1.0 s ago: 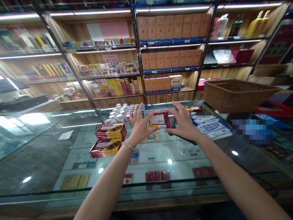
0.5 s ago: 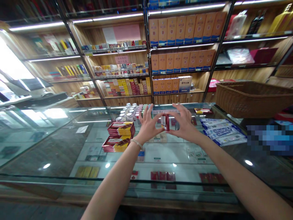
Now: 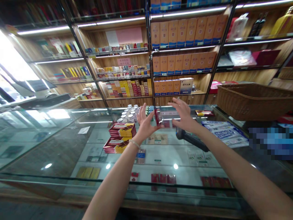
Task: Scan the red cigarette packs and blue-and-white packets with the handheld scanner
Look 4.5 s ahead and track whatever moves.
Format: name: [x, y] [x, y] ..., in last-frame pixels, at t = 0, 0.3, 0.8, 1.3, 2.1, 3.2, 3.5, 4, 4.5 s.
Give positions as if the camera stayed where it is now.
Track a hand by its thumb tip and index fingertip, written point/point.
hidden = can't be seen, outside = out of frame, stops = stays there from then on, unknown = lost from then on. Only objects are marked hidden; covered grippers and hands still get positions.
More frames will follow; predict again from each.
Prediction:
red and yellow flat pack: [157, 117] [158, 117] [156, 115] [152, 121] [136, 128] [116, 146] stops
left hand: [164, 126]/[158, 112] [165, 128]/[158, 111] [159, 127]/[151, 106] [141, 131]/[135, 110] [127, 137]/[122, 118] [109, 153]/[109, 140] [109, 153]/[110, 141] [110, 151]/[108, 143] [109, 149]/[109, 144]
right hand: [172, 120]/[167, 105] [159, 127]/[159, 111] [162, 124]/[164, 110] [159, 128]/[161, 115] [147, 133]/[148, 120] [126, 153]/[130, 138] [127, 152]/[129, 141] [128, 152]/[134, 147] [128, 150]/[133, 146]

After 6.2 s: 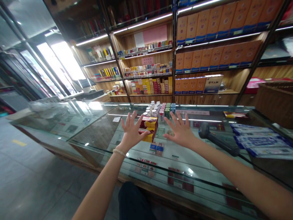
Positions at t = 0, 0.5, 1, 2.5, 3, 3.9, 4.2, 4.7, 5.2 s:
red and yellow flat pack: [235, 115] [235, 115] [235, 115] [235, 115] [235, 115] [235, 115] [235, 115] [233, 112] [229, 108]
left hand: [150, 131]/[142, 116] [174, 128]/[169, 112] [194, 124]/[189, 109] [198, 115]/[193, 106] [217, 107]/[209, 98] [227, 117]/[221, 104] [226, 118]/[220, 108] [226, 117]/[220, 110] [219, 113]/[217, 107]
right hand: [164, 134]/[164, 118] [187, 128]/[189, 113] [204, 129]/[206, 114] [224, 118]/[222, 108] [241, 113]/[240, 103] [244, 118]/[236, 110] [243, 118]/[237, 111] [242, 118]/[238, 113] [239, 114]/[236, 108]

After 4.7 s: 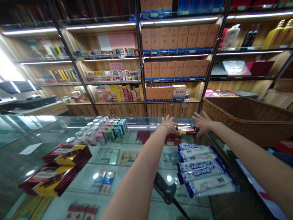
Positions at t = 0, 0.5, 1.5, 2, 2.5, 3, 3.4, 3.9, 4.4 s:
red and yellow flat pack: [187, 130] [182, 127] [135, 130] [126, 144] [123, 153] stops
left hand: [182, 137]/[178, 127] [175, 133]/[173, 125] [126, 138]/[125, 122] [116, 151]/[116, 134] [116, 160]/[115, 142] [116, 156]/[116, 143] [115, 153]/[117, 147] [119, 163]/[110, 133] [118, 162]/[114, 140]
right hand: [196, 137]/[193, 130] [192, 133]/[191, 125] [151, 136]/[152, 121] [144, 149]/[145, 134] [142, 157]/[144, 139] [139, 156]/[140, 145] [140, 150]/[141, 148] [139, 145]/[144, 144] [138, 148]/[141, 149]

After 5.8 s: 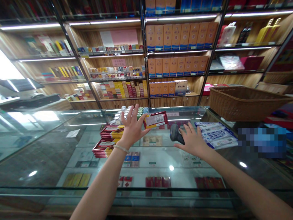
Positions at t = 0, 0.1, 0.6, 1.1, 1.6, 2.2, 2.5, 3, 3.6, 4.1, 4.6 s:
red and yellow flat pack: [156, 120] [156, 120] [156, 120] [153, 117] [148, 115] [148, 116] [149, 116] [153, 119] [154, 120] [154, 120] [157, 120]
black handheld barcode scanner: [178, 134] [178, 135] [178, 134] [182, 129] [173, 141] [173, 140] [175, 138] [184, 129] [182, 131] [178, 130] [178, 130]
left hand: [149, 128]/[147, 116] [149, 128]/[147, 116] [150, 128]/[147, 116] [147, 126]/[144, 113] [141, 125]/[139, 111] [144, 124]/[139, 111] [142, 125]/[140, 111] [147, 127]/[144, 114] [147, 128]/[145, 115] [148, 128]/[146, 115] [150, 128]/[147, 115]
right hand: [174, 143]/[180, 129] [174, 144]/[180, 132] [178, 141]/[180, 135] [180, 137]/[181, 131] [172, 151]/[168, 142] [172, 152]/[168, 143] [173, 148]/[171, 139] [181, 136]/[184, 131] [181, 137]/[183, 131] [176, 138]/[183, 121] [172, 131]/[174, 115]

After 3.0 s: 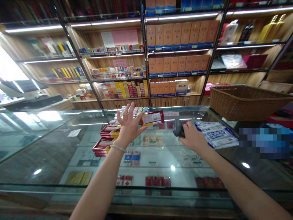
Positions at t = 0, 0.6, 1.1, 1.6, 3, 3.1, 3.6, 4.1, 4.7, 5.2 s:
red and yellow flat pack: [152, 119] [153, 119] [153, 120] [156, 120] [163, 128] [164, 126] [162, 125] [161, 126] [161, 124] [163, 123]
left hand: [146, 126]/[143, 114] [147, 127]/[144, 115] [147, 127]/[145, 115] [149, 128]/[146, 115] [159, 138]/[158, 123] [156, 138]/[156, 119] [161, 129]/[156, 128] [153, 124]/[153, 126] [150, 121]/[150, 124] [154, 132]/[153, 114]
right hand: [181, 136]/[183, 130] [180, 136]/[182, 131] [175, 138]/[182, 121] [171, 131]/[173, 115] [161, 139]/[162, 120] [162, 136]/[165, 119] [161, 131]/[164, 121] [160, 134]/[165, 116] [166, 131]/[170, 119] [168, 129]/[172, 117]

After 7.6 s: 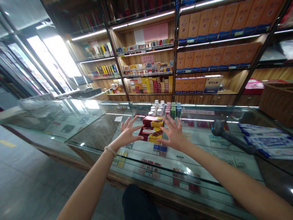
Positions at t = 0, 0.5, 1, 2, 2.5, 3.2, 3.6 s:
red and yellow flat pack: [151, 131] [151, 131] [150, 131] [145, 128] stops
left hand: [142, 138]/[143, 127] [142, 135]/[143, 127] [142, 134]/[143, 127] [182, 123]/[182, 109] [202, 124]/[200, 111] [200, 126]/[197, 114] [201, 125]/[197, 113]
right hand: [158, 138]/[160, 128] [157, 136]/[160, 131] [158, 137]/[160, 130] [195, 127]/[195, 113] [212, 129]/[213, 115] [214, 131]/[214, 118] [218, 130]/[217, 117]

